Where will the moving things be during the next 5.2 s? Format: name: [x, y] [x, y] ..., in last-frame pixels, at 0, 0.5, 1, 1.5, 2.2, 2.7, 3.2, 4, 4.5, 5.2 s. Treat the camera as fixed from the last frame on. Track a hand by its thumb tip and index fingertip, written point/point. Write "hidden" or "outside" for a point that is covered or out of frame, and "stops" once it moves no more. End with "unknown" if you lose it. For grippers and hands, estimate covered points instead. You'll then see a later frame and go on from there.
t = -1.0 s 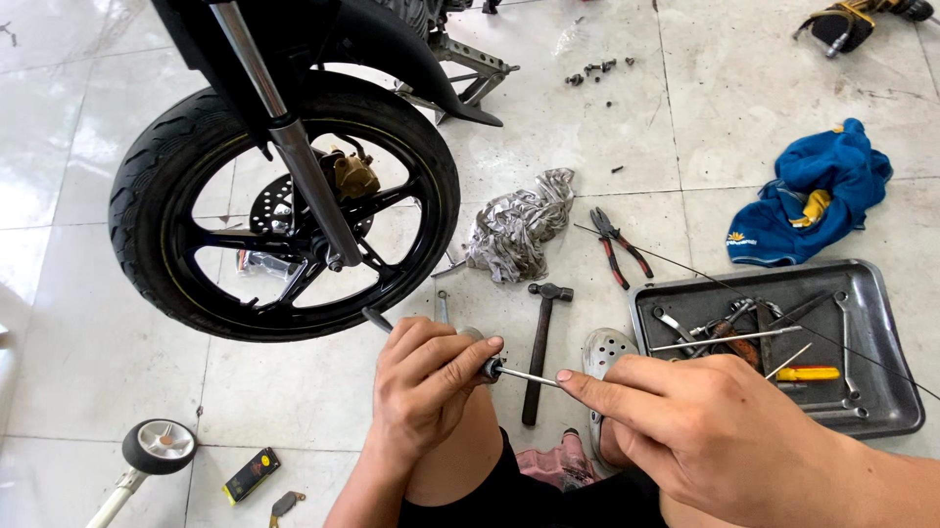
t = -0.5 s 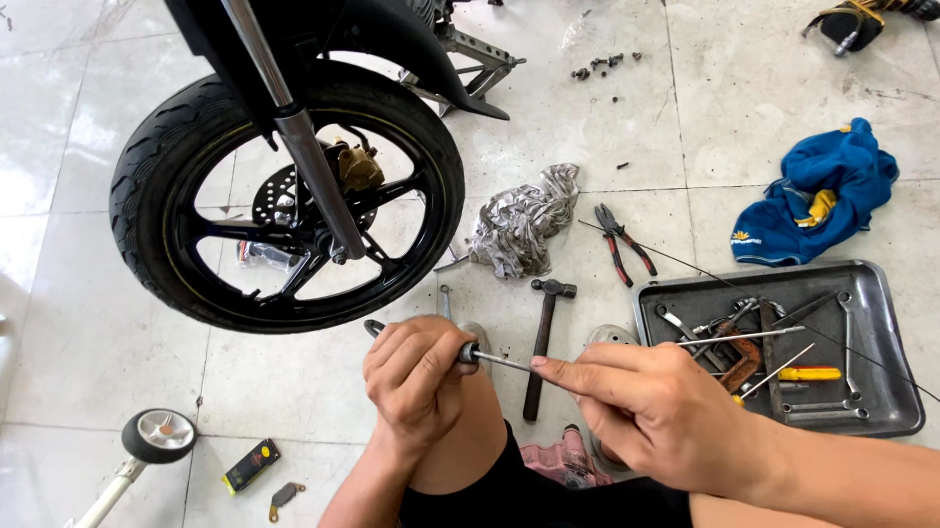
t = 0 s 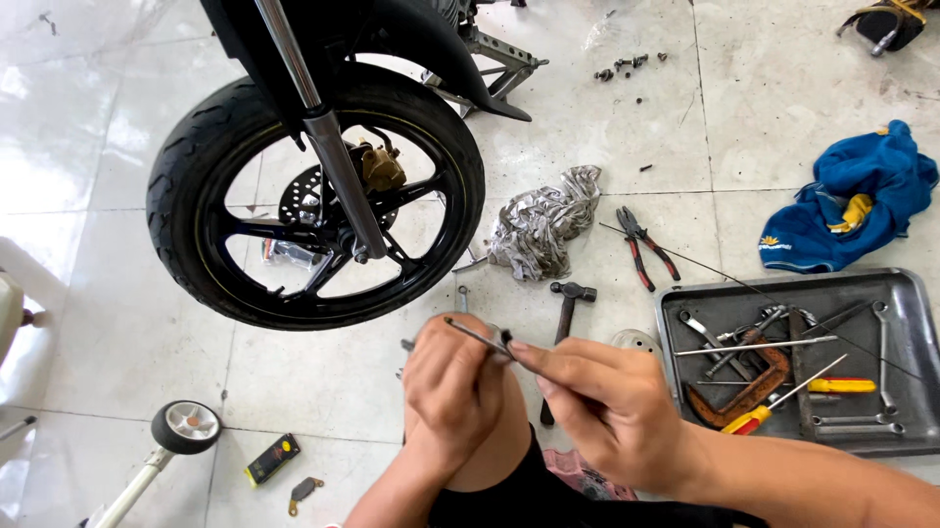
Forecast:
yellow-handled screwdriver: [502, 349] [533, 378] [545, 378] [530, 365] [540, 353] [558, 395] [547, 382] [574, 413] [570, 421] [560, 412]
black cable with metal end fitting: [408, 346] [470, 354] [384, 346] [387, 353] [417, 338] [429, 334] [412, 344] [405, 352] [399, 354] [382, 366]
left hand: [500, 352]/[497, 345] [472, 359]/[479, 335] [478, 347]/[489, 340] [471, 347]/[469, 344] [492, 362]/[497, 347] [513, 362]/[514, 345] [505, 358]/[509, 337] [498, 367]/[506, 354] [500, 364]/[511, 349] [494, 355]/[504, 338]
right hand: [547, 380]/[515, 347] [590, 411]/[541, 374] [606, 418]/[546, 375] [572, 391]/[534, 362] [590, 382]/[551, 351] [538, 378]/[518, 340] [537, 360]/[517, 355] [524, 395]/[538, 357] [530, 379]/[541, 351] [525, 364]/[526, 344]

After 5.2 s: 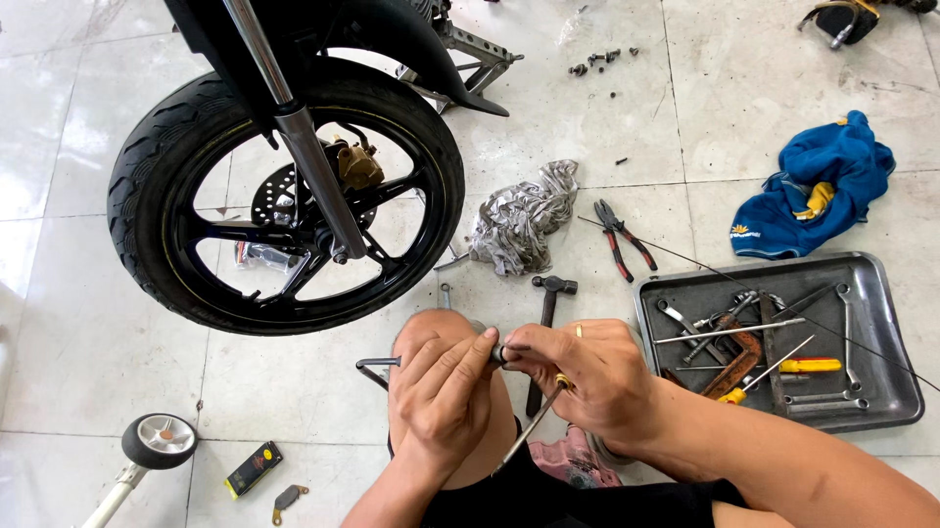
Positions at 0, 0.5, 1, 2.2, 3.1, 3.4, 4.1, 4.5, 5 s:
yellow-handled screwdriver: [548, 403] [563, 372] [579, 317] hidden [539, 277] [531, 290] stops
black cable with metal end fitting: [367, 365] [466, 372] [437, 363] [418, 299] [432, 311] [435, 316] [433, 321] [431, 324] [428, 330]
left hand: [481, 349]/[491, 332] [486, 394]/[477, 361] [471, 382]/[457, 367] [492, 281]/[489, 278] [498, 291]/[499, 289] [499, 302]/[501, 293] [507, 304]/[506, 299] [507, 308]/[506, 305] [508, 310]/[505, 311]
right hand: [512, 357]/[513, 337] [608, 408]/[575, 360] [633, 377]/[581, 313] [605, 278]/[594, 273] [554, 285]/[546, 283] [549, 297]/[540, 297] [547, 298]/[534, 298] stops

